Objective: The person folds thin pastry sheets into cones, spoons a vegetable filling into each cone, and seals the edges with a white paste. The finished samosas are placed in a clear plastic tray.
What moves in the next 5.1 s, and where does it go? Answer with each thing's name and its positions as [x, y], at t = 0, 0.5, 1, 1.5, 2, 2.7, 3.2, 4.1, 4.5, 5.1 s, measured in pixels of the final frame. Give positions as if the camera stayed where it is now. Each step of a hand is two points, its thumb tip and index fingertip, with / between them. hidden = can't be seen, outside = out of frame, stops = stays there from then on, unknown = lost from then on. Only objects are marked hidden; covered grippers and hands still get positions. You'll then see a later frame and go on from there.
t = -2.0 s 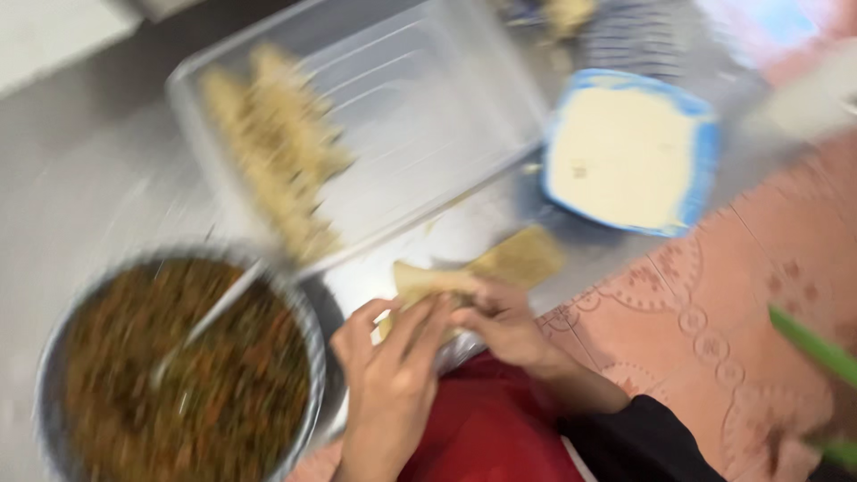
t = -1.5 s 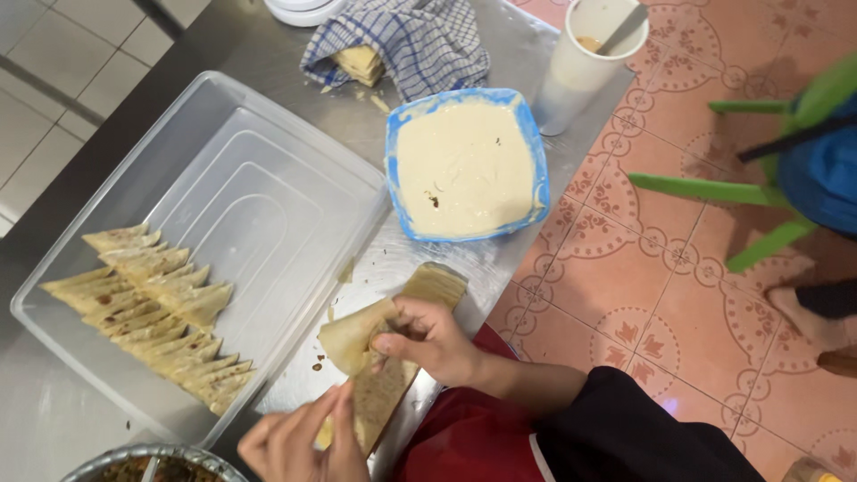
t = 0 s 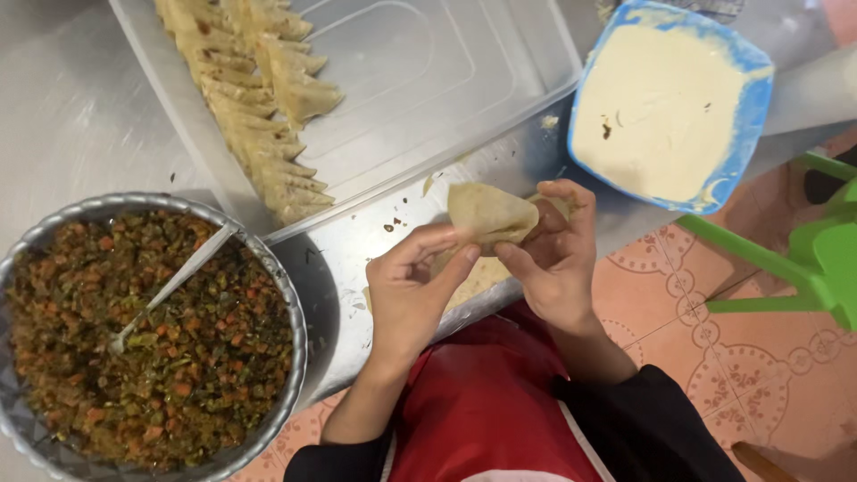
folded triangular samosa: [489, 214] [481, 208] [486, 249] [490, 258] [464, 275] [425, 253] [424, 240] [438, 250] [446, 250] [425, 253]
left hand: [470, 256]/[464, 233] [470, 250]/[465, 224] [471, 257]/[467, 248] [472, 274]/[474, 253] [469, 295]/[470, 250] [441, 267]/[425, 240] [439, 256]/[430, 227] [453, 264]/[441, 225] [458, 263]/[445, 223] [438, 267]/[411, 220]
right hand: [498, 246]/[543, 185] [498, 243]/[533, 181] [505, 256]/[515, 187] [496, 281]/[510, 234] [557, 232]/[578, 183] [661, 176]/[667, 183] [697, 164]/[694, 173] [837, 151]/[809, 140] [820, 40]/outside [511, 255]/[460, 248]

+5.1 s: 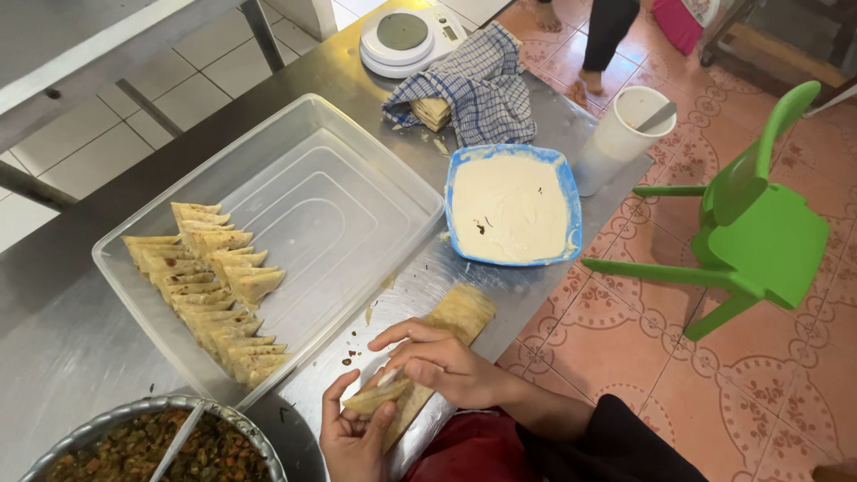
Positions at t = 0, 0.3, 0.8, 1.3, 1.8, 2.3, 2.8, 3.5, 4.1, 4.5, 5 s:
folded triangular samosa: [378, 396] [378, 391] [376, 397] [379, 399] [378, 380] [360, 371] [380, 377] [387, 392] [380, 386] [383, 384] [393, 395]
left hand: [392, 403]/[357, 372] [380, 400]/[351, 370] [367, 411]/[344, 368] [370, 416]/[351, 368] [367, 407]/[345, 355] [345, 396]/[318, 345] [383, 396]/[321, 359] [387, 411]/[389, 399] [385, 406]/[388, 395] [380, 402]/[379, 396] [393, 399]/[372, 378]
right hand: [411, 367]/[384, 377] [422, 345]/[396, 363] [407, 357]/[388, 365] [431, 336]/[402, 365] [487, 330]/[435, 352] [407, 355]/[403, 337] [409, 370]/[406, 296] [413, 346]/[384, 311] [404, 385]/[368, 341] [419, 383]/[387, 334] [469, 311]/[448, 271]

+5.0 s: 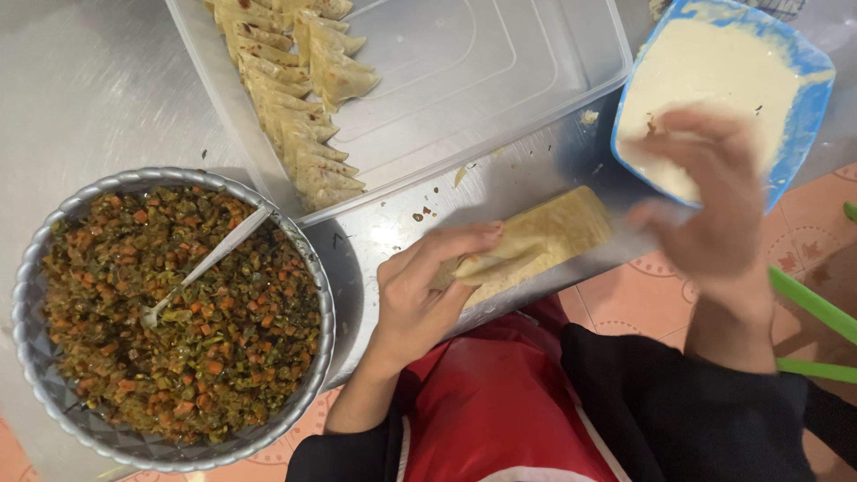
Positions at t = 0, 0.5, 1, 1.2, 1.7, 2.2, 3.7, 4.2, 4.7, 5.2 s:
folded triangular samosa: [498, 262] [491, 267] [503, 266] [503, 268] [486, 244] [493, 249] [349, 97] [362, 105] stops
thin pastry sheet wrapper: [529, 244] [529, 244] [529, 244] [529, 244] [529, 244] [529, 244] [529, 244] [529, 244] [529, 244] [507, 253]
left hand: [491, 265]/[486, 234] [487, 259]/[477, 238] [503, 256]/[491, 249] [512, 255]/[492, 247] [496, 237]/[463, 228] [507, 248]/[503, 233] [429, 293]/[407, 266] [424, 285]/[408, 257] [589, 249]/[570, 191] [575, 236]/[573, 216]
right hand: [617, 211]/[637, 150] [755, 161]/[744, 132] [638, 284]/[544, 224] [609, 278]/[540, 209] [557, 309]/[538, 272] [542, 248]/[576, 206] [340, 102]/[293, 78] [573, 224]/[588, 179] [604, 234]/[617, 211] [605, 243]/[618, 225]

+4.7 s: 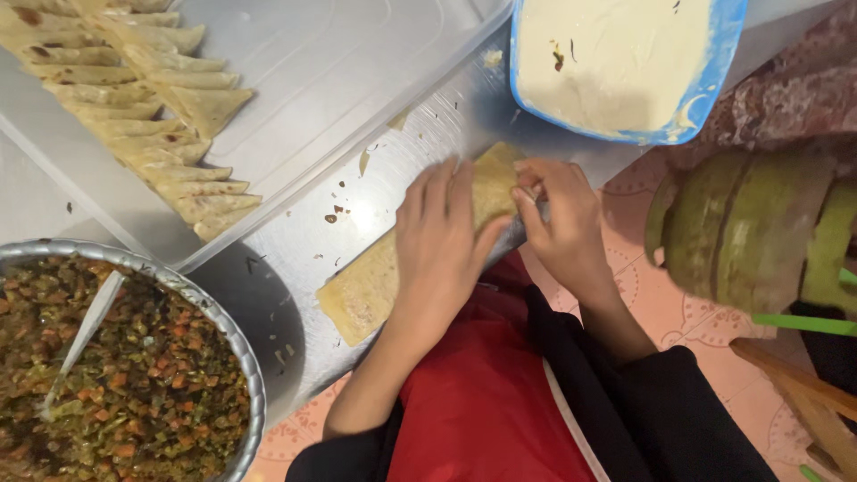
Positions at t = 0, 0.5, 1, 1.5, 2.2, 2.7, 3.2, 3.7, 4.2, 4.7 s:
thin pastry sheet wrapper: [402, 261] [409, 255] [419, 233] [327, 400] [248, 355] [288, 312] [313, 332] [339, 356] outside outside
metal spoon: [82, 339] [82, 339] [82, 339] [82, 339] [82, 339] [82, 339] [82, 339] [82, 339] [82, 339] [93, 428]
left hand: [501, 221]/[464, 166] [483, 211]/[474, 192] [476, 240]/[481, 230] [340, 416]/[325, 401] [258, 416]/[190, 378] [272, 355]/[237, 318] [268, 382]/[230, 351] [326, 410]/[306, 387] [399, 474]/[380, 418] outside
right hand: [519, 196]/[525, 169] [521, 205]/[527, 186] [490, 251]/[501, 188] [497, 178]/[486, 167] [323, 282]/[298, 208] [349, 253]/[334, 172] [374, 298]/[356, 204] [387, 243]/[382, 196] [263, 415]/[208, 435] [67, 421]/[41, 465]

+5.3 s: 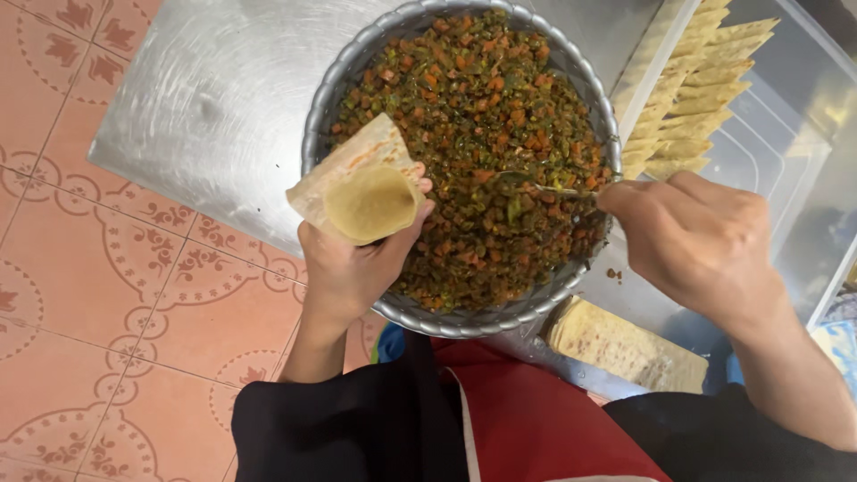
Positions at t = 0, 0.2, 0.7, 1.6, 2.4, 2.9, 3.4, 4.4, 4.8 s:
thin pastry sheet wrapper: [359, 190] [382, 180] [557, 178] [396, 138] [455, 176] [495, 183] [592, 217] [604, 221] [582, 201]
metal spoon: [576, 193] [588, 188] [632, 181] [564, 159] [624, 162] [549, 181] [493, 154] stops
left hand: [423, 201]/[405, 183] [435, 200]/[420, 180] [550, 234]/[528, 152] [446, 183]/[394, 122] [475, 222]/[453, 158] [507, 222]/[490, 168] [575, 245]/[584, 190] [616, 281]/[622, 237] [593, 279]/[629, 237]
right hand: [635, 193]/[623, 201] [643, 191]/[641, 197] [697, 221]/[707, 233] [654, 172]/[610, 161] [663, 179]/[676, 172] [589, 214]/[595, 199] [627, 261]/[602, 214] [625, 250]/[626, 200] [643, 251]/[679, 166]

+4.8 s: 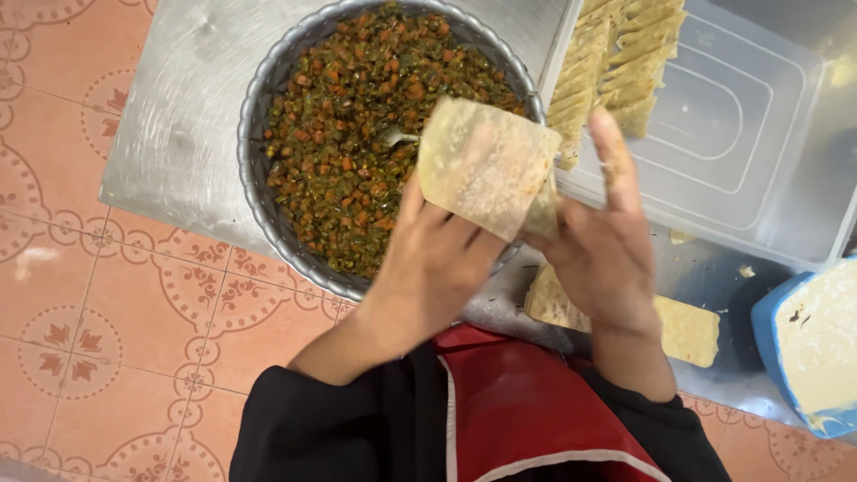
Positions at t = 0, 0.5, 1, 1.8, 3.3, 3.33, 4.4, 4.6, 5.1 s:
thin pastry sheet wrapper: [487, 167] [594, 240] [608, 336] [632, 303] [671, 298] [671, 300] [674, 269] [661, 275] [654, 301]
left hand: [508, 241]/[525, 193] [600, 261]/[612, 243] [603, 331]/[619, 329] [604, 304]/[614, 284] [687, 332]/[701, 283] [685, 334]/[700, 284] [685, 296]/[687, 233] [670, 309]/[682, 246] [654, 332]/[675, 276]
right hand: [556, 207]/[597, 120] [604, 277]/[711, 237] [647, 316]/[670, 270] [610, 314]/[688, 306] [826, 327]/[701, 307] [818, 316]/[693, 299] [656, 368]/[721, 342] [782, 372]/[776, 371] [768, 433]/[684, 341]

